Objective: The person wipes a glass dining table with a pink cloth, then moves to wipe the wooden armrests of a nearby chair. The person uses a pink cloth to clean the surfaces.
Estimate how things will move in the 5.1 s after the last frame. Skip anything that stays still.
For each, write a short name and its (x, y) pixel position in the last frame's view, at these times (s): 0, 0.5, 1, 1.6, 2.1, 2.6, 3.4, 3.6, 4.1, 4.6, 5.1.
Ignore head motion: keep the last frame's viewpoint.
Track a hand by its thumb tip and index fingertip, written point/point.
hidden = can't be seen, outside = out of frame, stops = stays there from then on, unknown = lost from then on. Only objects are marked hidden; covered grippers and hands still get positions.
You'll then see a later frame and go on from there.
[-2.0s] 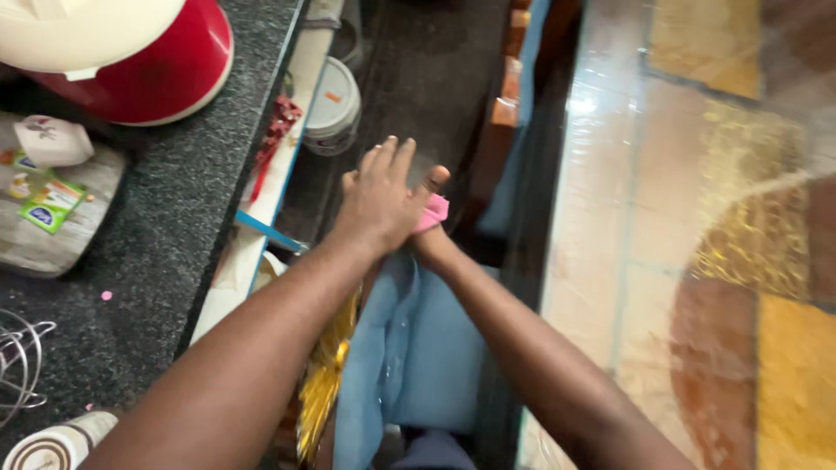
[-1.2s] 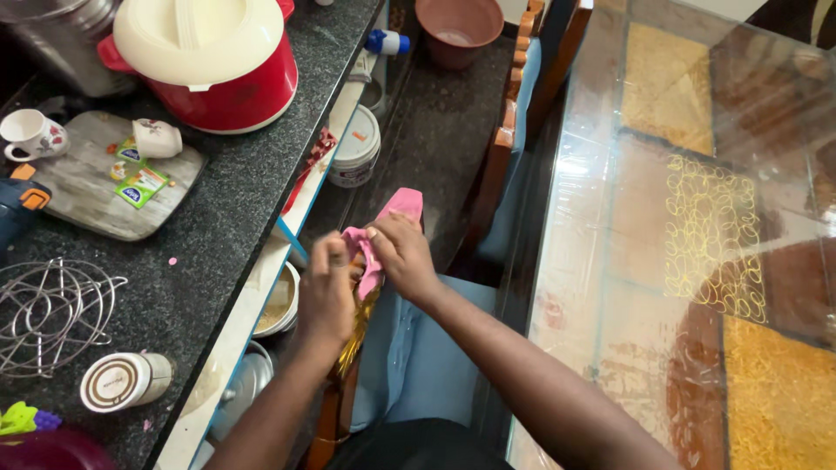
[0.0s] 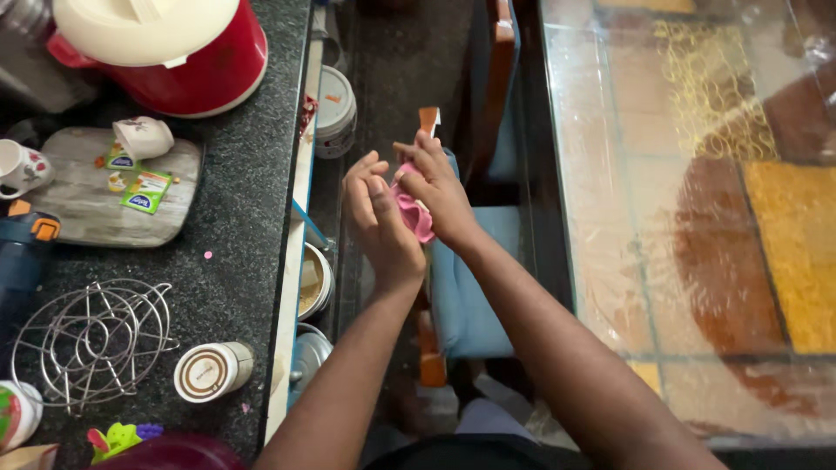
pink cloth: (413, 211) (422, 211) (432, 229) (434, 269) (434, 263) (433, 264) (425, 266) (429, 267) (441, 254) (460, 241) (453, 252)
left hand: (374, 181)/(384, 168) (375, 176)/(389, 165) (386, 171)/(393, 171) (389, 159)/(392, 179) (392, 161)/(392, 183) (395, 162)/(395, 183) (423, 175)/(406, 168) (422, 179)/(409, 168) (433, 162)/(418, 151) (454, 143)/(446, 135) (457, 132)/(450, 135)
right hand: (402, 176)/(399, 146) (431, 247)/(428, 217) (435, 253)/(422, 227) (409, 305)/(418, 278) (407, 306)/(417, 278) (405, 304)/(413, 280) (401, 322)/(414, 266) (400, 323)/(416, 263) (418, 306)/(427, 250) (439, 287)/(448, 226) (439, 302)/(443, 248)

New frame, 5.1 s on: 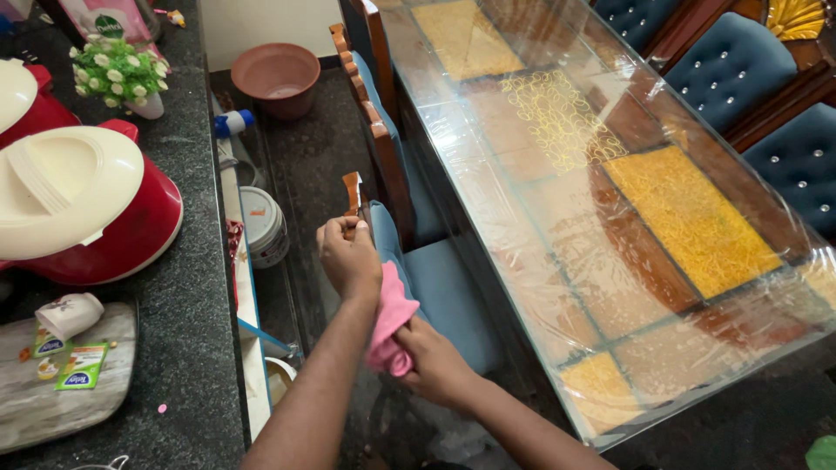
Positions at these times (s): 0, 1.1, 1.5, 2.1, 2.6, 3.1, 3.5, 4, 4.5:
pink cloth: (391, 320) (367, 262) (368, 246) (366, 224) (404, 361) (377, 234) (356, 194) (345, 204) (357, 236)
left hand: (361, 221)/(356, 224) (289, 222)/(360, 213) (322, 247)/(364, 227) (348, 252)/(352, 234) (345, 257)/(363, 242) (359, 250)/(350, 240) (375, 244)/(349, 237) (349, 252)/(348, 236) (330, 274)/(316, 254)
right hand: (392, 369)/(380, 319) (337, 258)/(343, 225) (312, 217)/(343, 183) (364, 208)/(370, 186) (407, 351)/(400, 330) (370, 225)/(355, 237) (343, 156)/(337, 177) (341, 184)/(329, 195) (357, 268)/(346, 272)

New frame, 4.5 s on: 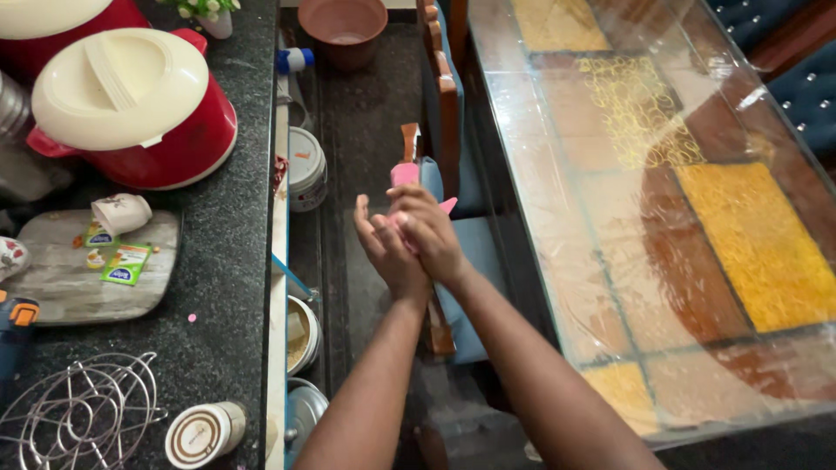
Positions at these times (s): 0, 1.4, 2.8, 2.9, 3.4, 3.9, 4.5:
pink cloth: (411, 189) (445, 299) (443, 216) (443, 220) (445, 257) (448, 250) (445, 198)
left hand: (378, 222)/(365, 201) (389, 223)/(404, 221) (439, 129)/(408, 129) (434, 129)/(414, 136) (424, 130)/(413, 141) (425, 129)/(413, 139) (443, 108)/(408, 103)
right hand: (406, 222)/(393, 224) (433, 308)/(434, 267) (406, 139)/(388, 154) (408, 153)/(393, 167) (406, 218)/(402, 217) (412, 222)/(407, 231) (411, 156)/(397, 159)

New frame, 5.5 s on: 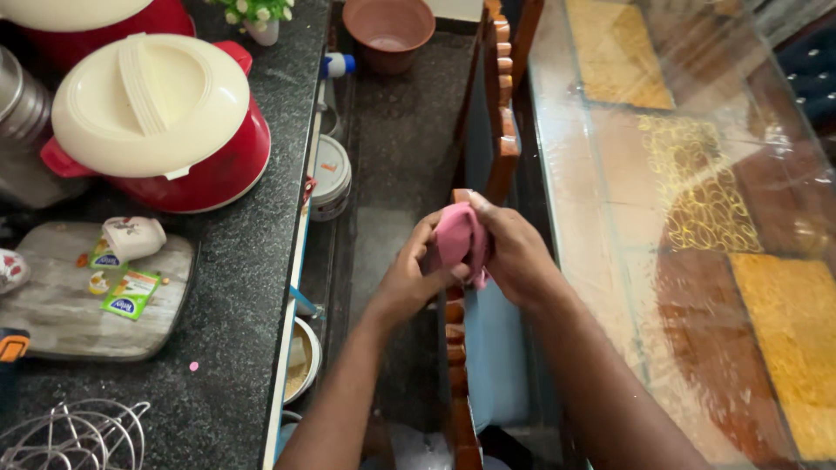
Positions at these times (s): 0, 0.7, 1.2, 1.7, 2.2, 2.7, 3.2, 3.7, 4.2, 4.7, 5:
pink cloth: (460, 239) (396, 244) (384, 279) (456, 301) (466, 247) (457, 248) (444, 267) (447, 307) (444, 252) (442, 233) (432, 282)
left hand: (464, 259)/(461, 211) (391, 221)/(415, 207) (421, 262)/(421, 231) (490, 255)/(456, 196) (483, 188)/(463, 132) (509, 282)/(479, 240) (513, 324)/(490, 250) (480, 260)/(447, 222) (477, 211)/(463, 169) (450, 218)/(462, 221) (430, 282)/(461, 287)
right hand: (484, 197)/(451, 210) (536, 136)/(495, 143) (495, 208)/(487, 210) (474, 255)/(474, 248) (475, 256)/(486, 252) (451, 277)/(459, 272) (450, 268)/(464, 255) (471, 254)/(483, 253) (474, 250)/(484, 253) stops

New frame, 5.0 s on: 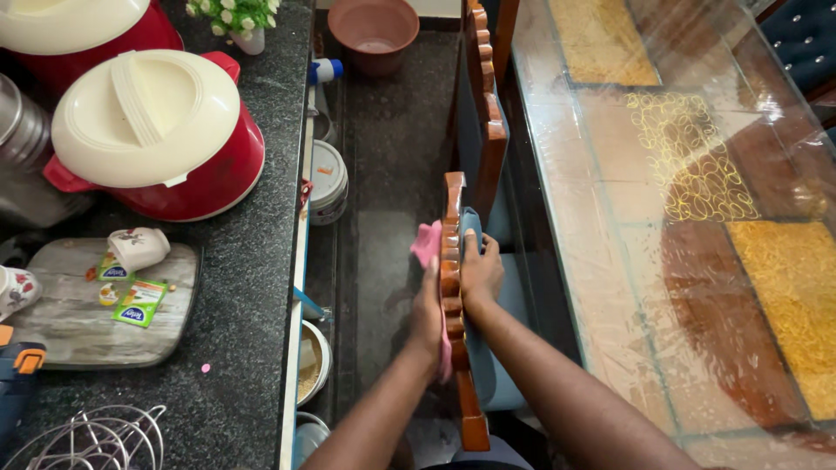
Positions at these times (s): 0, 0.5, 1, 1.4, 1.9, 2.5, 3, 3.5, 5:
pink cloth: (431, 268) (437, 270) (442, 296) (445, 222) (444, 238) (441, 340) (423, 294) (424, 280) (434, 252)
left hand: (428, 267)/(460, 270) (469, 280)/(442, 249) (477, 235)/(458, 193) (473, 175)/(448, 142) (432, 217)/(459, 225) (473, 338)/(431, 291) (481, 339)/(453, 291) (472, 227)/(456, 195) (461, 307)/(445, 255)
right hand: (471, 232)/(482, 237) (471, 233)/(482, 240) (465, 241)/(479, 235) (470, 228)/(480, 232) (470, 229)/(480, 235) (471, 225)/(479, 233) (471, 226)/(480, 237) (448, 240)/(461, 238) (469, 225)/(477, 236)

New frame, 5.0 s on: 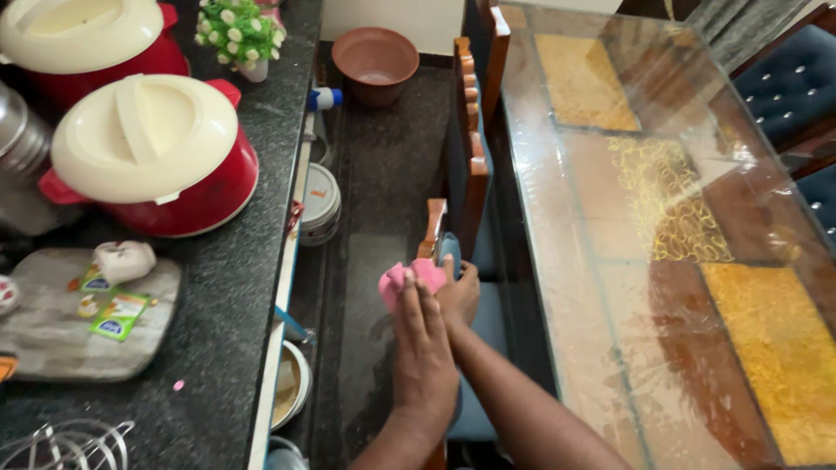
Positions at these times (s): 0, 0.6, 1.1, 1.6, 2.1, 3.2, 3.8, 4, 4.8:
pink cloth: (409, 281) (421, 376) (433, 424) (428, 446) (441, 446) (439, 441) (443, 434) (441, 440) (501, 332)
left hand: (433, 335)/(419, 284) (446, 431)/(419, 374) (454, 456)/(440, 436) outside/(447, 464) (452, 457)/(400, 418) (436, 352)/(414, 345) (439, 347)/(414, 340) (434, 350)/(410, 347) (406, 240)/(414, 252)
right hand: (449, 256)/(457, 266) (447, 292)/(443, 305) (461, 380)/(456, 372) outside (431, 463)/(410, 459) (431, 410)/(421, 405) (437, 409)/(421, 400) (436, 411)/(412, 403) (490, 388)/(481, 373)

